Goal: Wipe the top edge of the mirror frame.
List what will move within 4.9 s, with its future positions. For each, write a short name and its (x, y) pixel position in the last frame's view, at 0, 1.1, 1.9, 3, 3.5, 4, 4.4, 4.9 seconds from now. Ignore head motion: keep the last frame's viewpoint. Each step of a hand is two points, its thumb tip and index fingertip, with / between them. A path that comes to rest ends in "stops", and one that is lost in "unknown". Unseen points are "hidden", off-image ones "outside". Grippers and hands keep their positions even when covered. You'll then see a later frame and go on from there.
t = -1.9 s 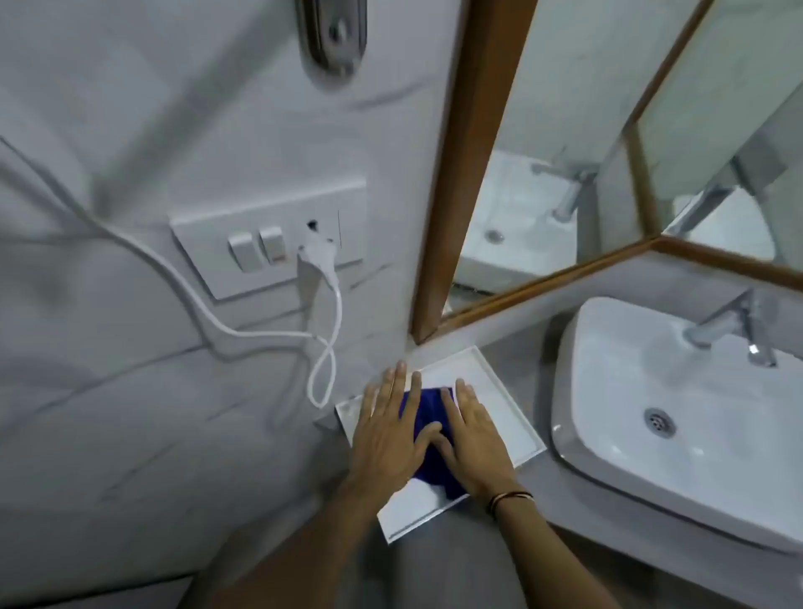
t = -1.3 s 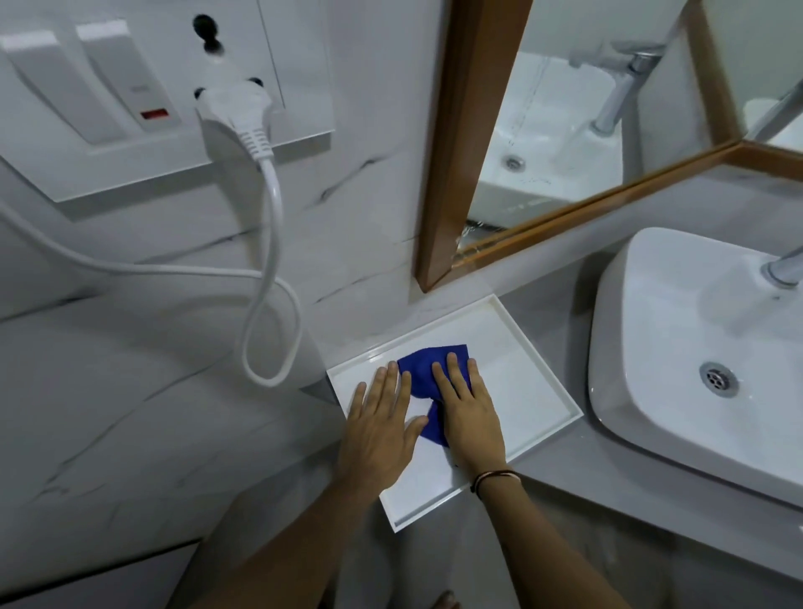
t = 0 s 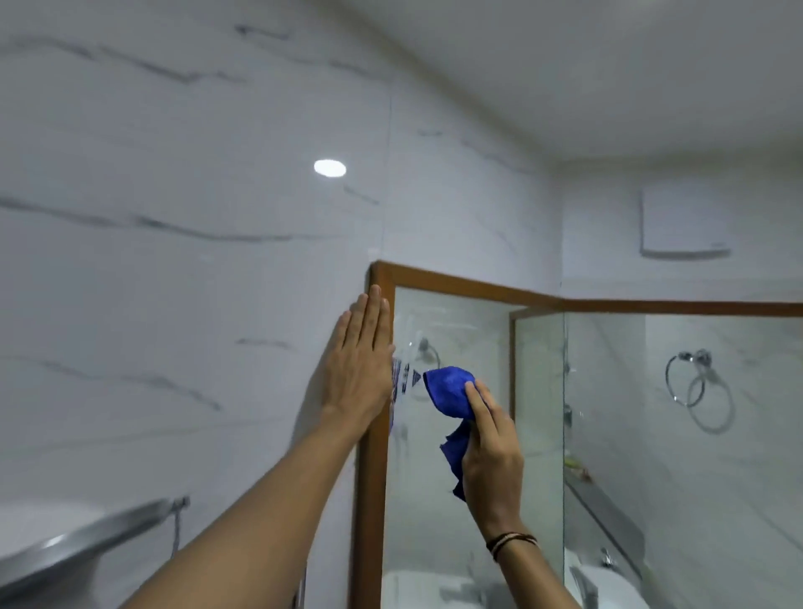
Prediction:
blue cloth: (453, 414) (438, 321) (406, 317) (403, 341) (430, 321) (448, 323) (412, 320) (403, 345)
left hand: (387, 332)/(371, 286) (379, 300)/(377, 257) (378, 303)/(374, 261) (375, 310)/(375, 266) (371, 304)/(371, 266) (372, 302)/(372, 263) (381, 302)/(372, 263) (383, 305)/(375, 262)
right hand: (479, 416)/(476, 381) (451, 320)/(451, 309) (402, 336)/(410, 294) (393, 359)/(405, 314) (445, 315)/(464, 298) (460, 317)/(483, 297) (413, 324)/(433, 294) (400, 356)/(410, 314)

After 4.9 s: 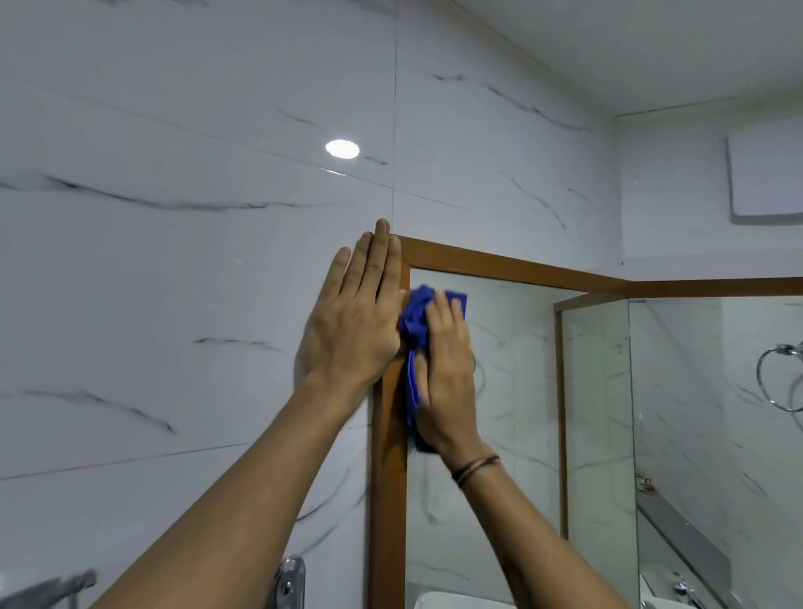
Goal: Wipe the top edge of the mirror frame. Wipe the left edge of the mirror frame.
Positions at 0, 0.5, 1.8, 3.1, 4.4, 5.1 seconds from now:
blue cloth: (424, 339) (420, 348) (419, 572) outside outside outside
left hand: (396, 287)/(383, 230) (393, 310)/(379, 255) (376, 564)/(365, 521) outside stops
right hand: (422, 353)/(433, 299) (415, 378)/(430, 324) (413, 601)/(429, 541) outside outside outside

